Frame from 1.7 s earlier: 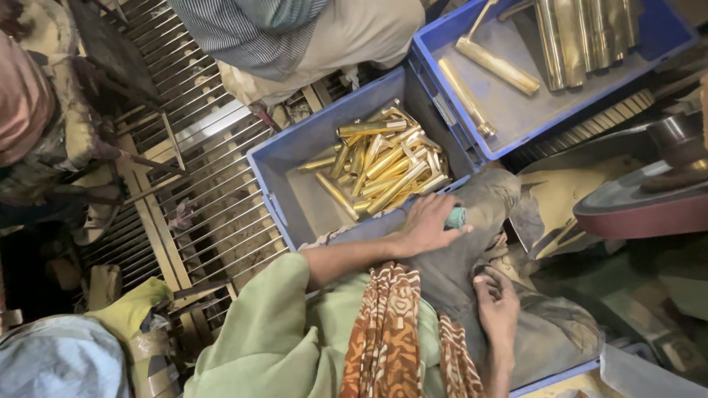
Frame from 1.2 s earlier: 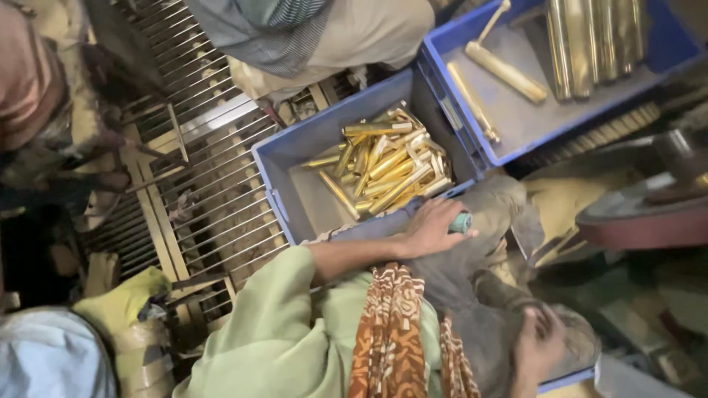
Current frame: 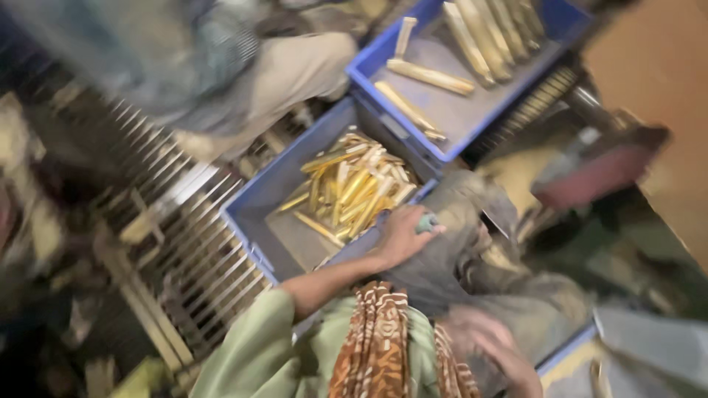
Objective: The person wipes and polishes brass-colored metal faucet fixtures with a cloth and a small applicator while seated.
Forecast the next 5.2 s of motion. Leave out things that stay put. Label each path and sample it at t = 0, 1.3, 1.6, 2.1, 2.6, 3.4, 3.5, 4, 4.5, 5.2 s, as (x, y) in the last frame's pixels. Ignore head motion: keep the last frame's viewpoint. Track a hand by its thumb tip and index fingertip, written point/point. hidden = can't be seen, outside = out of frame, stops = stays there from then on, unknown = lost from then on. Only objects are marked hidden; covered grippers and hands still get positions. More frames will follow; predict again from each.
small teal cloth pad: (426, 223) (475, 218) (472, 214) (465, 217) (475, 223) (485, 263) (491, 272) (508, 254) stops
brass faucet body with flat spout: (600, 381) outside outside outside hidden hidden hidden (659, 352) (646, 351) (563, 299)
left hand: (440, 233)/(428, 219) (493, 224)/(484, 215) (488, 219)/(481, 211) (483, 223)/(467, 215) (495, 232)/(476, 219) (499, 236)/(503, 260) (501, 243)/(505, 267) (502, 227)/(522, 248) (505, 234)/(519, 247) (515, 260)/(534, 261)
right hand: (488, 328)/(483, 307) outside outside (607, 357)/(626, 361) (538, 301)/(555, 291) (542, 268)/(564, 253) (557, 273)/(582, 259) (607, 329)/(648, 324) (595, 327)/(638, 321) (593, 304)/(569, 290)

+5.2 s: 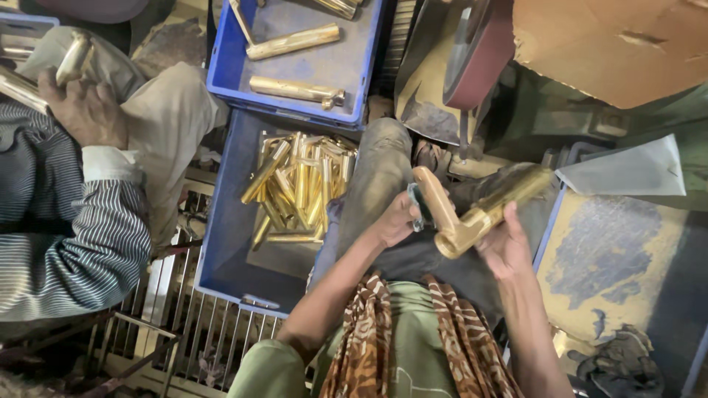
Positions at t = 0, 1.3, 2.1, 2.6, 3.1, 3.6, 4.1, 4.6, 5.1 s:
small teal cloth pad: (415, 208) (421, 186) (419, 154) (422, 143) (417, 147) (421, 132) (417, 123) (414, 119) (414, 117)
brass faucet body with flat spout: (482, 216) (478, 192) (476, 159) (476, 143) (473, 151) (476, 131) (466, 116) (462, 113) (462, 113)
left hand: (415, 210)/(443, 193) (429, 185)/(436, 182) (422, 147)/(431, 142) (424, 138)/(431, 126) (423, 145)/(426, 132) (425, 131)/(431, 123) (423, 117)/(427, 112) (420, 111)/(426, 109) (418, 109)/(424, 106)
right hand: (513, 205)/(492, 199) (495, 170)/(481, 177) (496, 137)/(483, 147) (492, 125)/(480, 138) (494, 126)/(479, 130) (493, 107)/(482, 112) (480, 98)/(467, 104) (475, 103)/(461, 109) (475, 105)/(462, 109)

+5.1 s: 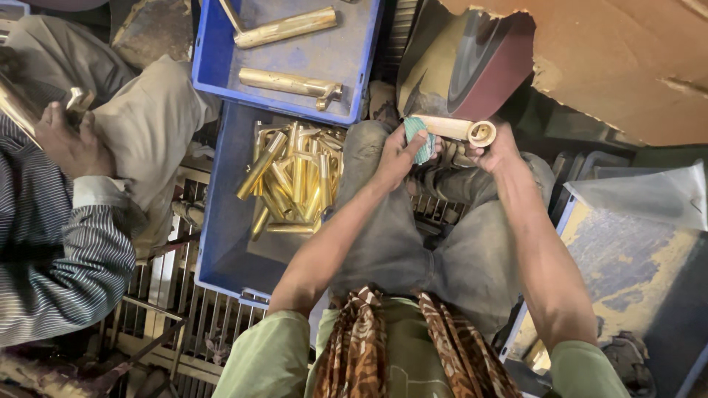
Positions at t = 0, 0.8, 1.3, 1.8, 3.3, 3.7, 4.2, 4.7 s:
small teal cloth pad: (418, 139) (421, 138) (425, 141) (433, 140) (417, 200) (428, 192) (433, 159) (431, 140)
brass faucet body with flat spout: (470, 132) (471, 132) (476, 135) (484, 138) (494, 259) (502, 260) (505, 214) (503, 180)
left hand: (423, 132)/(429, 126) (426, 129)/(432, 124) (430, 132)/(436, 127) (438, 134)/(442, 127) (422, 205)/(435, 190) (437, 193)/(450, 183) (435, 151)/(445, 152) (433, 134)/(443, 136)
right hand: (485, 118)/(470, 123) (487, 116)/(476, 123) (491, 119)/(485, 127) (498, 122)/(484, 128) (482, 264)/(477, 242) (489, 272)/(490, 239) (497, 220)/(494, 207) (498, 175)/(490, 167)

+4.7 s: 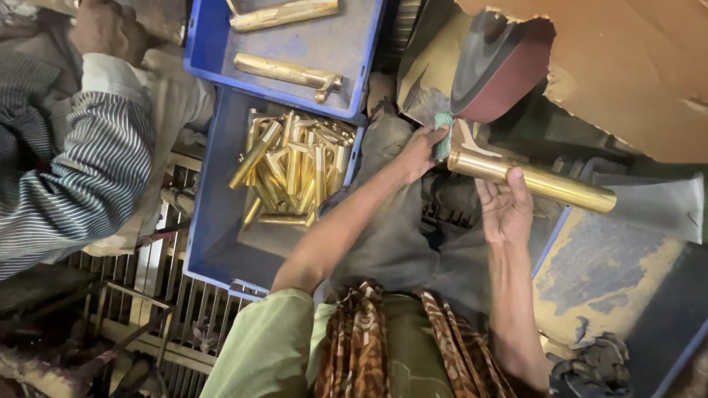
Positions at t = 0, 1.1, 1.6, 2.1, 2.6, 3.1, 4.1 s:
small teal cloth pad: (442, 134) (437, 108) (436, 158) (457, 189) (461, 187) (458, 175) (452, 142)
brass faucet body with flat spout: (518, 177) (514, 141) (521, 210) (540, 255) (512, 237) (496, 228) (491, 199)
left hand: (445, 128)/(454, 129) (441, 108)/(450, 111) (441, 150)/(452, 144) (452, 185)/(467, 176) (470, 192)/(476, 166) (462, 182)/(468, 164) (460, 140)/(465, 141)
right hand: (516, 172)/(506, 164) (506, 128)/(496, 125) (517, 212)/(504, 200) (517, 259)/(528, 237) (494, 238)/(487, 224) (493, 239)/(519, 216) (494, 209)/(502, 191)

